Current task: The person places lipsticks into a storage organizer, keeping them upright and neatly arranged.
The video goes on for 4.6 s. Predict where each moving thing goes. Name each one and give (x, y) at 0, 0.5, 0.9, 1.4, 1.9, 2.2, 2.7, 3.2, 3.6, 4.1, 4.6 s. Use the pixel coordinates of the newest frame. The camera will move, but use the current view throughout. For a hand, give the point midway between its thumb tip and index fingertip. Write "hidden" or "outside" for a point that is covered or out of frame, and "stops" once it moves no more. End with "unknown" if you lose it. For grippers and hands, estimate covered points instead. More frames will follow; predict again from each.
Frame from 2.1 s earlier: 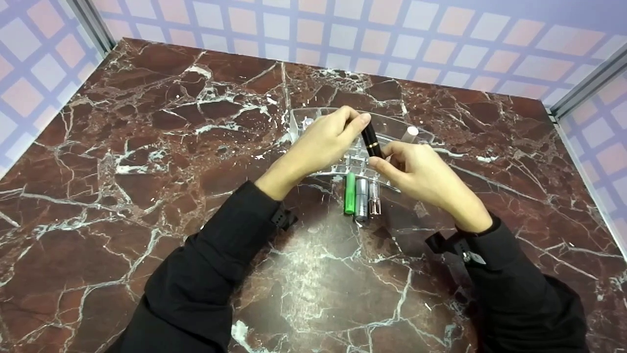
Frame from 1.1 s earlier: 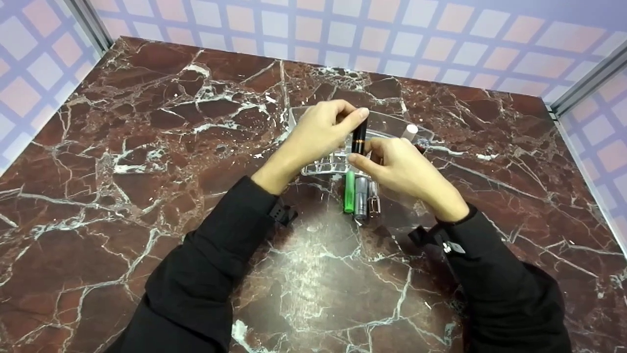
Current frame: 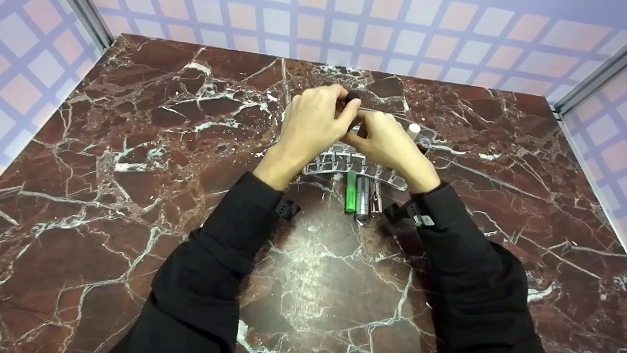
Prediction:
black lipstick with gold band: (352, 108) (355, 116) (354, 116) (352, 117) (353, 117) (352, 118) (351, 117) (348, 119) stops
left hand: (350, 99) (351, 110) (349, 113) (348, 114) (350, 115) (349, 116) (347, 116) (344, 119) (342, 123) (341, 124) (337, 125)

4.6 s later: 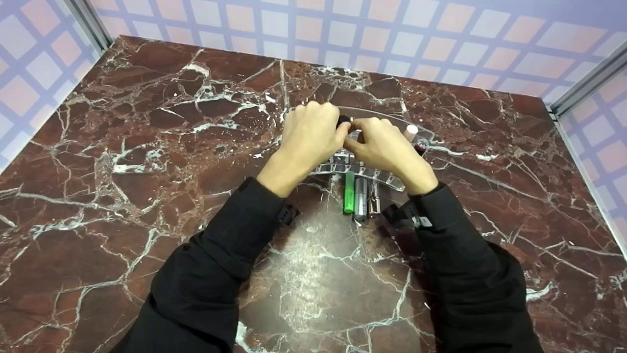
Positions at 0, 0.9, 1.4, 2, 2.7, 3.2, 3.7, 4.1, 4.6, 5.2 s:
metallic lipstick with clear cap: (373, 197) (373, 197) (373, 197) (373, 197) hidden hidden (384, 198) stops
left hand: (335, 126) (342, 124) (366, 140) (381, 173) (376, 196) (375, 200) (373, 205) (372, 203) (373, 204) (372, 210)
right hand: (341, 137) (359, 143) (369, 154) (389, 167) (377, 184) (375, 184) (380, 187) (383, 188) stops

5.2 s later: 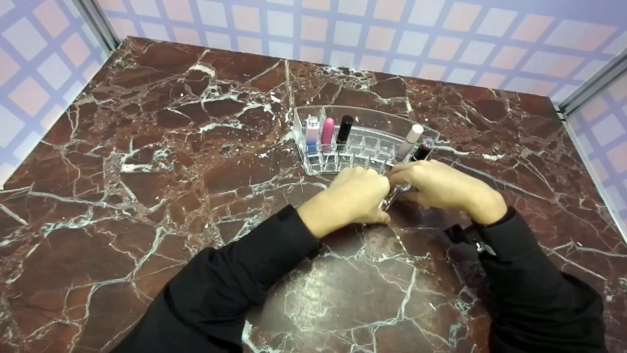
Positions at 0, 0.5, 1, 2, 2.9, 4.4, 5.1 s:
metallic lipstick with clear cap: (390, 197) (390, 197) (391, 189) (388, 178) (389, 182) (387, 184) (389, 178)
left hand: (377, 210) (376, 207) (373, 197) (367, 186) (367, 190) (365, 190) (363, 183)
right hand: (390, 190) (390, 190) (392, 182) (394, 170) (391, 176) (390, 179) (394, 175)

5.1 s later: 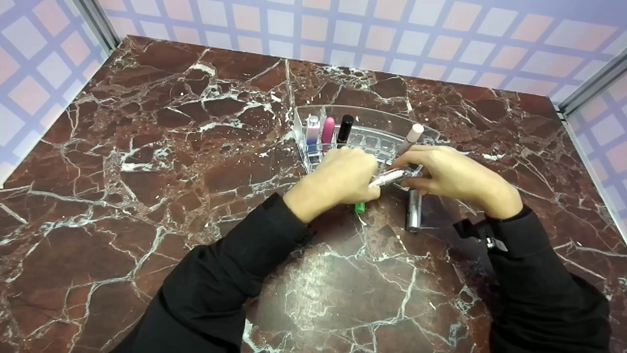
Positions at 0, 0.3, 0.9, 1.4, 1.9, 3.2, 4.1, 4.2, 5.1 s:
metallic lipstick with clear cap: (390, 177) (390, 175) (385, 178) (385, 176) (384, 165) (391, 132) (392, 132) (392, 133) (389, 137)
left hand: (363, 182) (363, 179) (362, 180) (362, 178) (359, 169) (376, 141) stops
right hand: (394, 174) (395, 172) (392, 177) (391, 172) (392, 162) (398, 120) (398, 122) (398, 123) (392, 131)

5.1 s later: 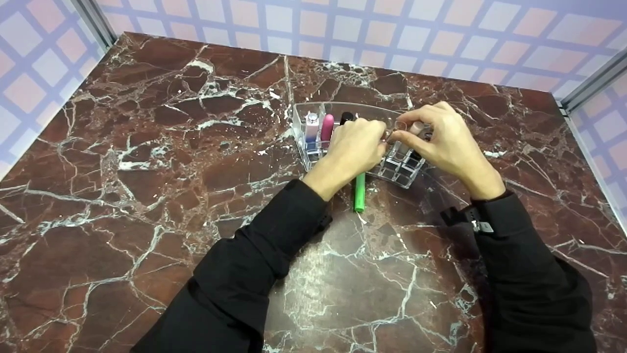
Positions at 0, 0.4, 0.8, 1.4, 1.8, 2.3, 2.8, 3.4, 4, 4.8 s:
silver lipstick tube: (463, 240) (463, 240) (463, 240) (463, 240) (463, 240) (463, 240) (501, 271) (504, 265) (507, 259) (457, 198)
left hand: (379, 138) (379, 138) (379, 138) (376, 139) (388, 146) (454, 229) (482, 268) (485, 273) (488, 257) (433, 212)
right hand: (392, 128) (392, 128) (392, 127) (397, 122) (418, 112) (433, 106) (426, 109) (429, 109) (429, 113) (435, 124)

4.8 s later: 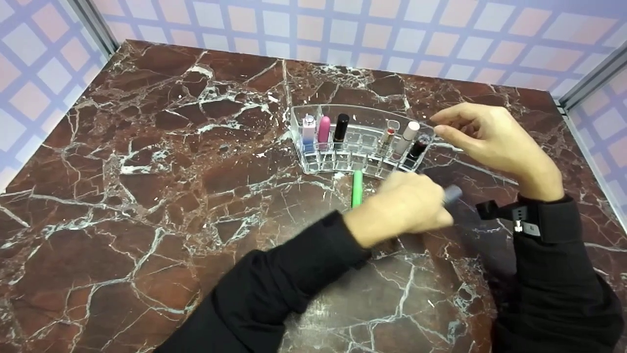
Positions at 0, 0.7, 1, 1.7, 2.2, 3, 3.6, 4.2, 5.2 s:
silver lipstick tube: (448, 196) (402, 116) (394, 109) (394, 99) (392, 105) (383, 111) (379, 117) (375, 124) (372, 130)
left hand: (429, 211) (386, 139) (379, 130) (379, 122) (374, 125) (365, 124) (362, 131) stops
right hand: (430, 125) (427, 97) (416, 89) (398, 84) (396, 92) (384, 100) (377, 105) (373, 115) (369, 122)

